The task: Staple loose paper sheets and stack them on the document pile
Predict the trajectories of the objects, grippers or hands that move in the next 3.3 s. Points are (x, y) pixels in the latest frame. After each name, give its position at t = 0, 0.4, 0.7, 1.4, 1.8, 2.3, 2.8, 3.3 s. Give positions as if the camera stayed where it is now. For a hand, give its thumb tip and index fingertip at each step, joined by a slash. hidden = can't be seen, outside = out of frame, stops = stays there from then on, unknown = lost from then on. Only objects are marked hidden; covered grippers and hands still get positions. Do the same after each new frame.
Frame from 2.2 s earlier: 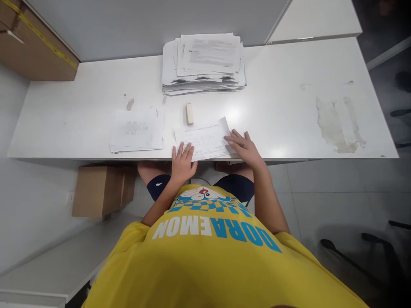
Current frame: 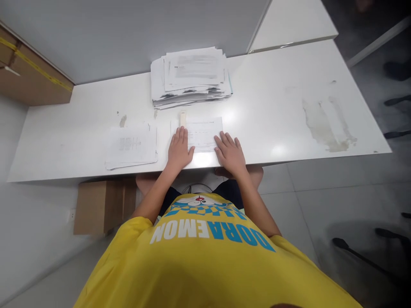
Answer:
white printed form sheets: (198, 135) (199, 137) (205, 151) (179, 57) (187, 74) stops
white sheet with faint text block: (131, 145) (131, 145) (131, 145) (131, 145) (131, 145) (131, 145) (132, 150) (165, 153)
left hand: (193, 146)/(188, 128) (191, 142)/(186, 124) (186, 145)/(178, 130) (186, 145)/(180, 133) (185, 146)/(179, 133) (158, 151)/(142, 141) (150, 161)/(151, 156) (190, 162)/(192, 162)
right hand: (216, 147)/(214, 135) (215, 157)/(212, 143) (225, 167)/(218, 157) (208, 71)/(200, 69) (215, 104)/(207, 93) (219, 126)/(213, 121) (218, 128)/(213, 126) (188, 159)/(183, 153)

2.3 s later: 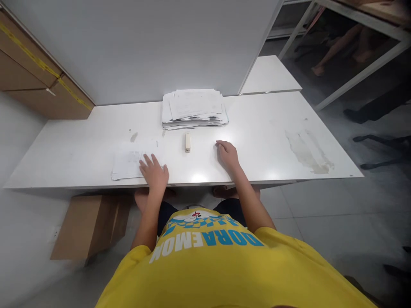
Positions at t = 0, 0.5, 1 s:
white sheet with faint text block: (136, 159) (141, 162) (172, 167)
left hand: (165, 166)/(152, 155) (157, 174)/(158, 170) (195, 177)/(196, 178)
right hand: (221, 147)/(216, 143) (221, 148)/(216, 147) (194, 173)/(188, 168)

